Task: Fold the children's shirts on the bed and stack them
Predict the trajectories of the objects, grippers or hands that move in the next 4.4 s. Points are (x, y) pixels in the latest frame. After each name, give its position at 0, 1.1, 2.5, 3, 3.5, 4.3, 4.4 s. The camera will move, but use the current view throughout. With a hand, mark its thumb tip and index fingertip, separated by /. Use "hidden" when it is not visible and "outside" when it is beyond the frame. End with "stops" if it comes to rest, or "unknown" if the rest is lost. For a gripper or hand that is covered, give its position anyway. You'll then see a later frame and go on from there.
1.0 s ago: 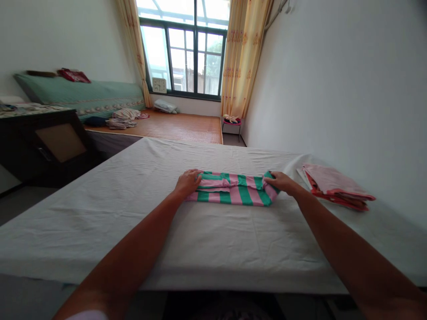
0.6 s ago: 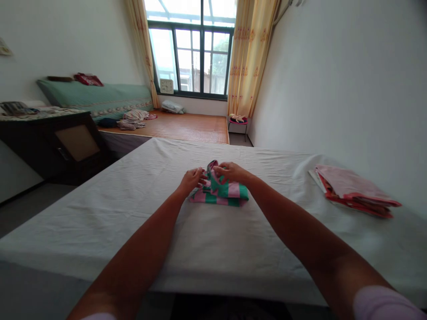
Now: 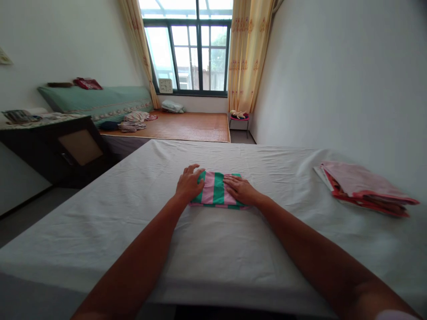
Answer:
left hand: (201, 180)/(205, 170) (210, 185)/(208, 176) (208, 191)/(213, 181) (211, 192)/(211, 180) (209, 187)/(212, 178) stops
right hand: (227, 188)/(222, 182) (230, 184)/(231, 176) (228, 182)/(226, 176) (232, 189)/(230, 180) (238, 190)/(234, 180) (242, 185)/(241, 177) (239, 187)/(239, 176)

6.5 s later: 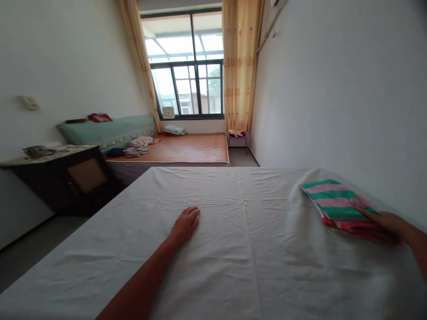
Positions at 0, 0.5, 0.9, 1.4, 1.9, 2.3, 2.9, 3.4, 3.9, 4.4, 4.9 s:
green and pink striped shirt: hidden hidden hidden (214, 206) (208, 211) (198, 214) (204, 210) (165, 195) (80, 233) (15, 290) (15, 290)
pink shirt with coral collar: (366, 201) (315, 204) (278, 207) (235, 209) (230, 195) (212, 200) (214, 212) (184, 189) (156, 221) (161, 217) (148, 211)
coral red shirt: (357, 230) (309, 230) (274, 230) (235, 231) (228, 232) (216, 183) (221, 186) (198, 168) (177, 204) (177, 205) (169, 201)
rust brown shirt: hidden hidden hidden hidden hidden hidden hidden (190, 163) (165, 200) stops
cream white shirt: hidden hidden hidden hidden hidden (226, 190) (238, 199) (204, 167) (188, 197) (193, 205) (193, 205)
left hand: (198, 217)/(201, 212) (197, 219)/(201, 212) (198, 220)/(202, 212) (185, 208)/(189, 201) (198, 216)/(204, 206) (199, 217)/(199, 208) (202, 215)/(200, 211) (172, 188)/(172, 190) (113, 199)/(112, 203) (158, 213)/(158, 214) (139, 198)/(142, 198)

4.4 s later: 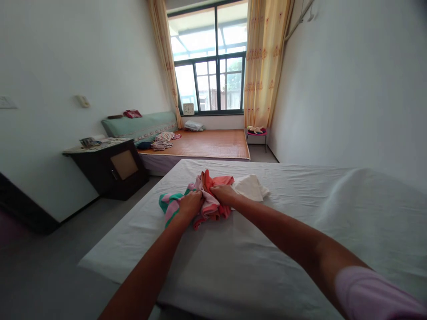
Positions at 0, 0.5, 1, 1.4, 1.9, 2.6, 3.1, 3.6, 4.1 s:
pink shirt with coral collar: (206, 201) (200, 193) (186, 184) (186, 204) (173, 200) (178, 207) (178, 189) (193, 244) (183, 225)
coral red shirt: (220, 191) (217, 186) (218, 171) (206, 194) (222, 195) stops
rust brown shirt: (208, 184) (208, 184) (208, 184) (205, 193) (202, 204) (199, 186) (204, 160) (215, 215) (215, 215)
left hand: (202, 197)/(200, 198) (190, 182)/(191, 182) (166, 162)/(166, 162) (170, 186)/(171, 186) (137, 190)/(139, 189) (158, 195)/(159, 194) (157, 168)/(159, 166) (192, 197)/(197, 190) (220, 257)/(227, 230)
right hand: (213, 195)/(211, 194) (213, 178)/(212, 177) (223, 140)/(222, 139) (208, 161)/(207, 161) (202, 203)/(201, 204) (201, 156)/(198, 159) (205, 134)/(202, 135) (247, 187)/(246, 186) (246, 176)/(246, 175)

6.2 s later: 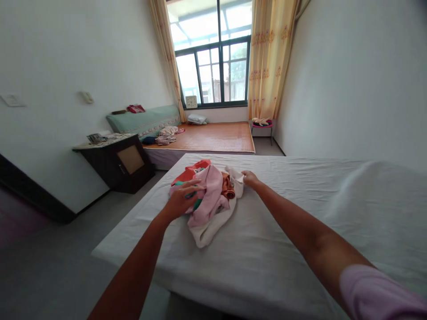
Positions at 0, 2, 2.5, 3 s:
pink shirt with coral collar: (209, 192) hidden (313, 216) (298, 215)
cream white shirt: (220, 213) (226, 207) stops
left hand: (198, 194)/(203, 188) (233, 185)/(236, 185) (284, 227)/(287, 217) (257, 198)/(262, 196)

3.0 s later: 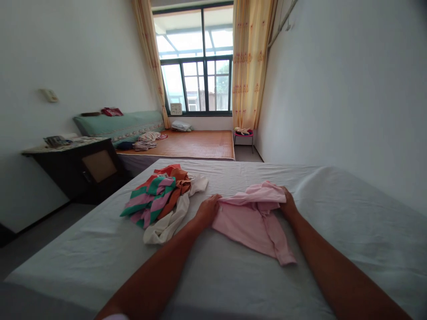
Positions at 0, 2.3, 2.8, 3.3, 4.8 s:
pink shirt with coral collar: (252, 219) (245, 200) (246, 204) (244, 197) (243, 209)
left hand: (218, 204)/(224, 201) (210, 163)/(206, 159) (213, 206)/(214, 201) (210, 211)/(212, 206) (204, 208)/(203, 207)
right hand: (272, 196)/(276, 192) (298, 170)/(299, 171) (275, 189)/(273, 184) (273, 163)/(274, 158) (283, 225)/(281, 223)

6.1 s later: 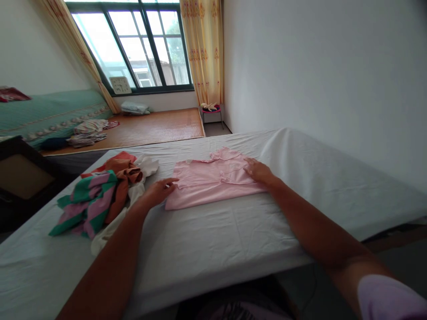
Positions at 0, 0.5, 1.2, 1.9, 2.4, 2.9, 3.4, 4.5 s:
left hand: (177, 186)/(178, 182) (177, 184)/(178, 184) (204, 196)/(206, 185) (189, 189)/(189, 180) (194, 189)/(196, 181) (189, 189)/(189, 181) (188, 189)/(189, 181) (185, 161)/(187, 161)
right hand: (245, 168)/(243, 161) (247, 162)/(245, 159) (227, 183)/(226, 173) (239, 174)/(239, 166) (232, 180)/(229, 172) (236, 177)/(233, 170) (236, 179)/(232, 171) unknown

